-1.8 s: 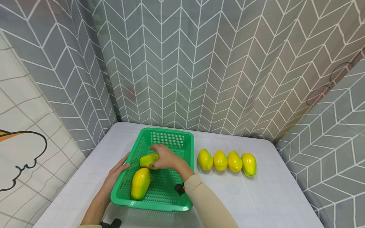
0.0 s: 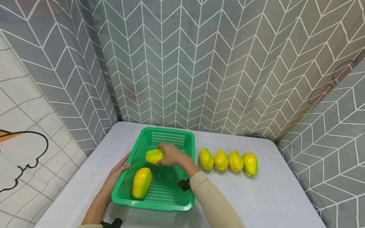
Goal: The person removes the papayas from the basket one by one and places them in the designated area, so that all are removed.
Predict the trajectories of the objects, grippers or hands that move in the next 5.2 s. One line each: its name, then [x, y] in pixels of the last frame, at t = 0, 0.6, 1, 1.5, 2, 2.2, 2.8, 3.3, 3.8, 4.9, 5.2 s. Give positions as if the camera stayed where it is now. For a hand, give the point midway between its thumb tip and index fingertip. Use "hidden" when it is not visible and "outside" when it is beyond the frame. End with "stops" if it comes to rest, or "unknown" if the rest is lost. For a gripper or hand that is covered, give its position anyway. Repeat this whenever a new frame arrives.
yellow-green papaya: [156, 156] [160, 150] [174, 143] [193, 143] [205, 146] [209, 149] [216, 158] [218, 164] [217, 174] [215, 183] [214, 184]
right hand: [154, 158] [159, 152] [173, 144] [192, 142] [206, 146] [210, 150] [217, 157] [219, 164] [218, 173] [215, 184] [215, 184]

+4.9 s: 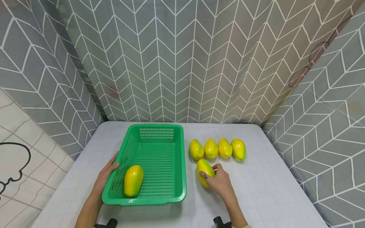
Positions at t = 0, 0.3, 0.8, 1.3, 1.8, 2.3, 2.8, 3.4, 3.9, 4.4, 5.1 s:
yellow-green papaya: [205, 173] [205, 174] [205, 174] [203, 174] [201, 175] [201, 176] [200, 177] stops
right hand: [206, 173] [206, 174] [205, 175] [205, 174] [204, 174] [204, 174] [204, 174] [204, 161] [198, 153] [190, 145] [167, 139]

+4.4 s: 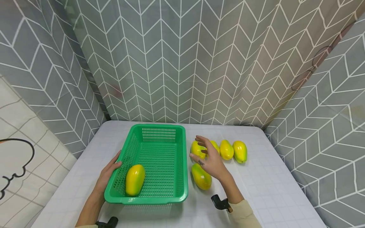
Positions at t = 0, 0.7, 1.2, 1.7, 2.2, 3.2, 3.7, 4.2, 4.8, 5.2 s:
right hand: [192, 146] [169, 139] [157, 140] [146, 140] [141, 149] [131, 168] [130, 175] [128, 180] [126, 184] [126, 185]

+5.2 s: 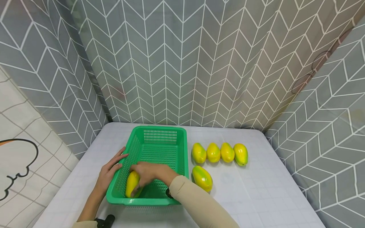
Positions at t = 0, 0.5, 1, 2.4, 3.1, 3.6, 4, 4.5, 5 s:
yellow-green papaya: [133, 184] [134, 182] [142, 172] [193, 150] [216, 162] [222, 171] [222, 176] [221, 180] [221, 180]
right hand: [127, 186] [128, 184] [136, 171] [189, 148] [213, 162] [219, 172] [218, 176] [218, 179] [217, 180]

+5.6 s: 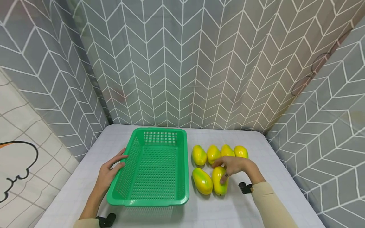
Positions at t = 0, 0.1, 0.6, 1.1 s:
right hand: [216, 177] [217, 177] [220, 172] [219, 165]

